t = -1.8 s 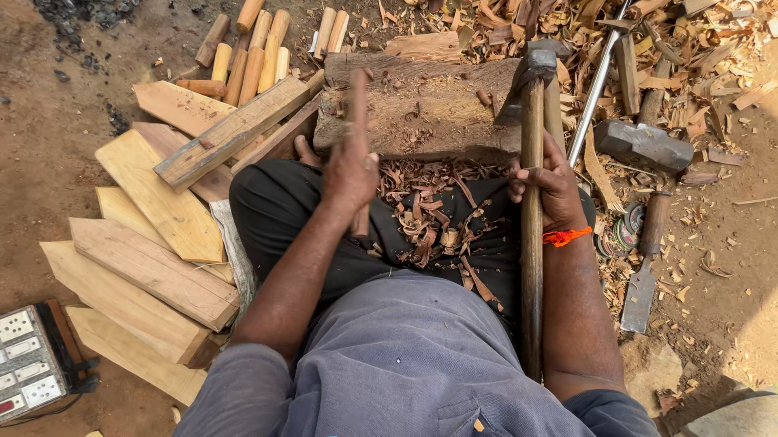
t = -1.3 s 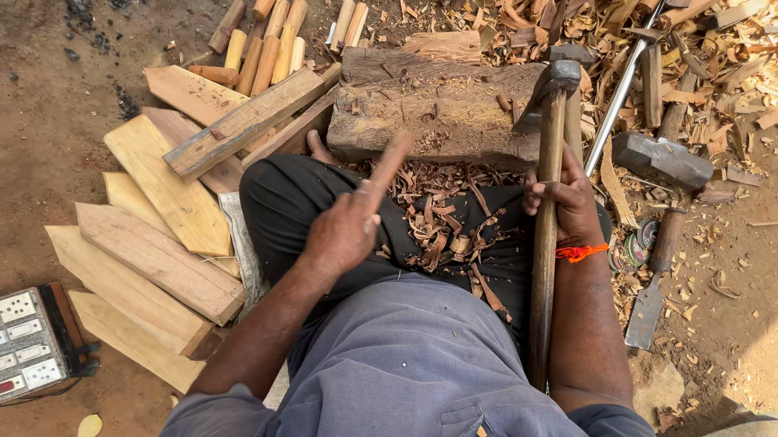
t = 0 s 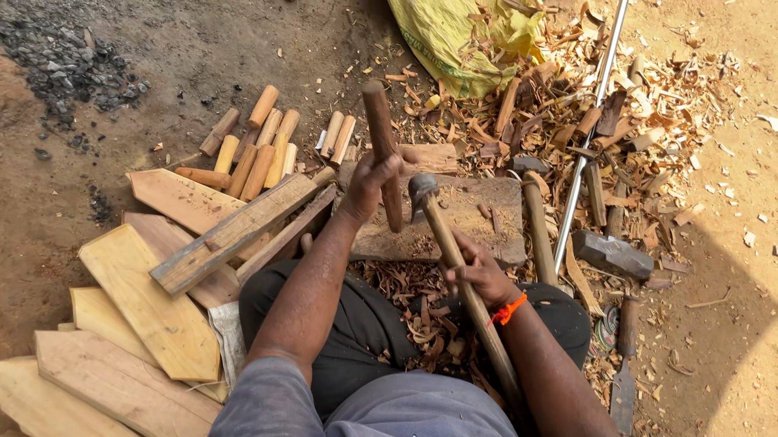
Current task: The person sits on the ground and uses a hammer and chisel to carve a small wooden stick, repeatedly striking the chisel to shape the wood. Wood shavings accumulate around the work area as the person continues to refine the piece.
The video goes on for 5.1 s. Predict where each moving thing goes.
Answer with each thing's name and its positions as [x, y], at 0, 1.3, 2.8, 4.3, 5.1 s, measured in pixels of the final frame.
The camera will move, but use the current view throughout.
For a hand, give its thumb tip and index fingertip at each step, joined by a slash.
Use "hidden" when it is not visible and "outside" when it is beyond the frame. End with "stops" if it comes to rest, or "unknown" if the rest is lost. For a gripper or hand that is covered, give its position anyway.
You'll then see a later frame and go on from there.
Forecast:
dark brown wooden stick: [385, 158] [379, 125] [390, 170] [368, 165] [375, 171]
wooden-handled adze (hammer with blade): [455, 261] [426, 269] [462, 222] [473, 211] [491, 208]
left hand: [397, 163]/[408, 159] [366, 114]/[396, 118] [396, 120]/[409, 137] [360, 121]/[390, 132] [367, 121]/[396, 135]
right hand: [442, 276]/[438, 222] [437, 296]/[427, 235] [448, 252]/[457, 182] [458, 247]/[489, 172] [472, 248]/[522, 169]

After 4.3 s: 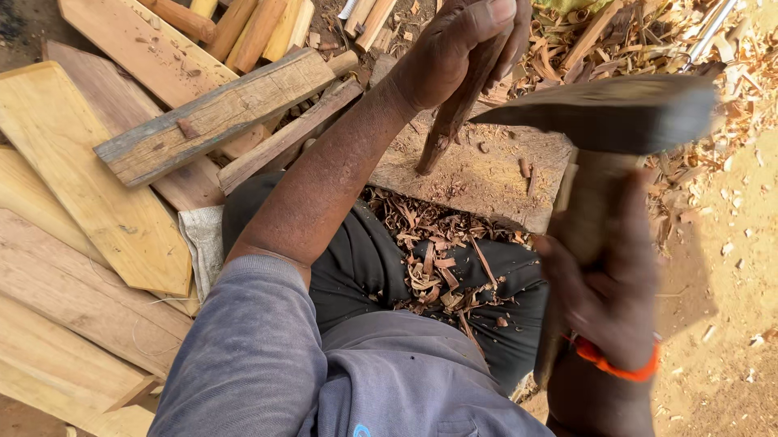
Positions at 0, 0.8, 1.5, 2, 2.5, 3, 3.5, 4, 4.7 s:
dark brown wooden stick: [463, 92] [460, 100] [459, 91] [458, 89] [455, 95] [457, 100] [453, 103] [445, 107] [453, 109]
wooden-handled adze (hammer with blade): [590, 212] [644, 234] [516, 207] [510, 210] [524, 203] [540, 201] [499, 218] [486, 229] [648, 219]
left hand: [491, 19]/[511, 50] [490, 21]/[508, 54] [481, 1]/[499, 44] outside/[496, 35] outside/[492, 30] [478, 17]/[502, 51] [478, 11]/[498, 45] [478, 7]/[486, 47] [484, 26]/[487, 70]
right hand: [546, 247]/[642, 171] [587, 271]/[730, 203] [500, 231]/[528, 158] [496, 231]/[522, 160] [511, 229]/[549, 156] [516, 226]/[568, 144] [499, 230]/[533, 158] [483, 247]/[491, 178] [574, 257]/[691, 188]

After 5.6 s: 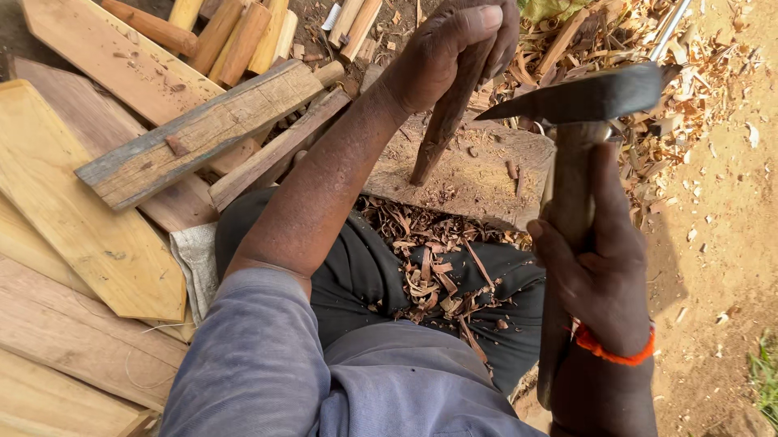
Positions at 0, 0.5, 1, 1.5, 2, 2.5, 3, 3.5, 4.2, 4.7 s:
dark brown wooden stick: [450, 109] [455, 110] [453, 116] [456, 129] [454, 136] [456, 127] [453, 126] [453, 120] [450, 120] [454, 129]
wooden-handled adze (hammer with blade): [574, 200] [565, 208] [545, 219] [609, 205] [615, 213] [580, 215] [610, 209] [548, 214] [642, 229] [694, 242]
left hand: [486, 16]/[491, 52] [488, 20]/[485, 67] [495, 33]/[497, 69] [499, 45]/[495, 80] [503, 51]/[497, 83] [496, 35]/[497, 67] [496, 34]/[498, 67] [493, 24]/[498, 59] [488, 24]/[500, 55] [499, 44]/[505, 68]
right hand: [537, 224]/[603, 143] [536, 240]/[604, 160] [520, 247]/[556, 174] [563, 241]/[644, 162] [570, 237]/[666, 142] [548, 246]/[617, 166] [560, 239]/[663, 151] [523, 239]/[566, 159] [572, 262]/[713, 192] [605, 272]/[754, 187]

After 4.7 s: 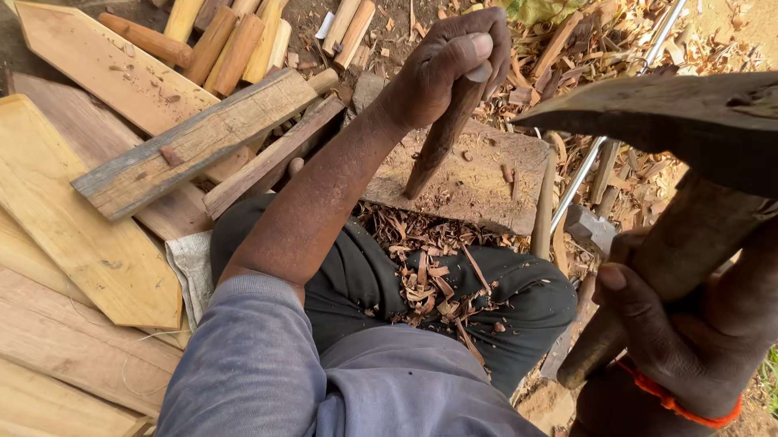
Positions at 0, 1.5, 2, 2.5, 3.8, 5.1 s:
wooden-handled adze (hammer with blade): [687, 237] [566, 221] [558, 216] [605, 228] [573, 212] [575, 211]
left hand: [485, 45]/[494, 68] [480, 36]/[490, 54] [480, 33]/[486, 51] [483, 49]/[491, 63] [485, 39]/[484, 58] [503, 47]/[503, 78]
right hand: [600, 269]/[745, 180] [527, 246]/[584, 159] [529, 236]/[606, 153] [559, 256]/[658, 170] [536, 247]/[604, 170] [557, 237]/[625, 137]

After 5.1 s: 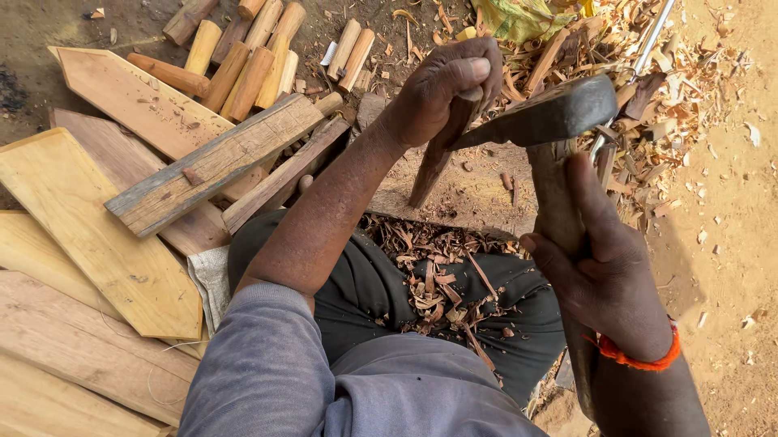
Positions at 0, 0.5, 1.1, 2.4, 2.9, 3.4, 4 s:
wooden-handled adze (hammer with blade): [560, 212] [600, 201] [648, 221] [560, 216] [721, 237] [635, 232] [643, 218]
left hand: [482, 67]/[486, 95] [492, 76]/[491, 97] [492, 75]/[491, 95] [470, 47]/[477, 66] [483, 67]/[482, 82] [485, 67]/[487, 79] [488, 87]/[491, 106]
right hand: [547, 239]/[599, 141] [574, 230]/[665, 116] [583, 250]/[689, 154] [522, 236]/[578, 155] [591, 254]/[689, 166] [573, 259]/[694, 179] [596, 242]/[675, 159]

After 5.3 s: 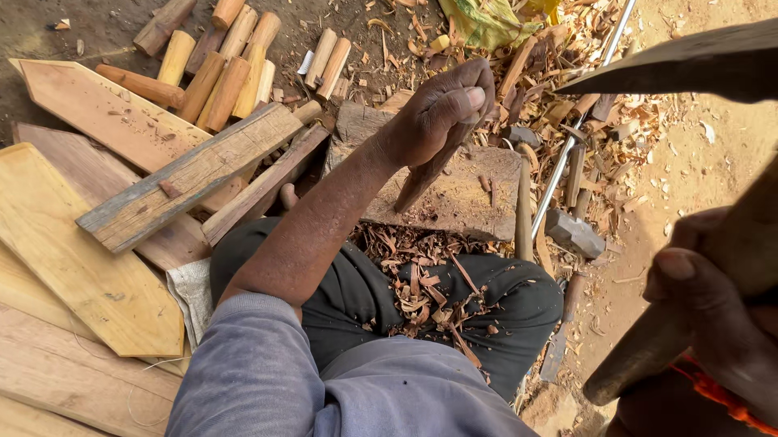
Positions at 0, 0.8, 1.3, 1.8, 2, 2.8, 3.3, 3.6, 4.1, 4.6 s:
wooden-handled adze (hammer with blade): [735, 255] [587, 210] [519, 219] [638, 231] [642, 212] [531, 217] [552, 219] [617, 221] [713, 224] [650, 227]
left hand: [475, 100]/[478, 112] [473, 93]/[465, 101] [474, 73]/[473, 106] [464, 90]/[460, 108] [462, 90]/[458, 110] [456, 77]/[454, 98] [459, 81]/[458, 96] [467, 91]/[460, 103] [474, 104]/[466, 115] [477, 111]/[469, 124]
right hand: [612, 273]/[719, 176] [558, 244]/[623, 154] [501, 245]/[518, 173] [540, 245]/[594, 155] [595, 252]/[641, 218] [519, 242]/[587, 153] [520, 248]/[566, 162] [546, 256]/[606, 177] [632, 275]/[670, 242] [589, 244]/[676, 127]

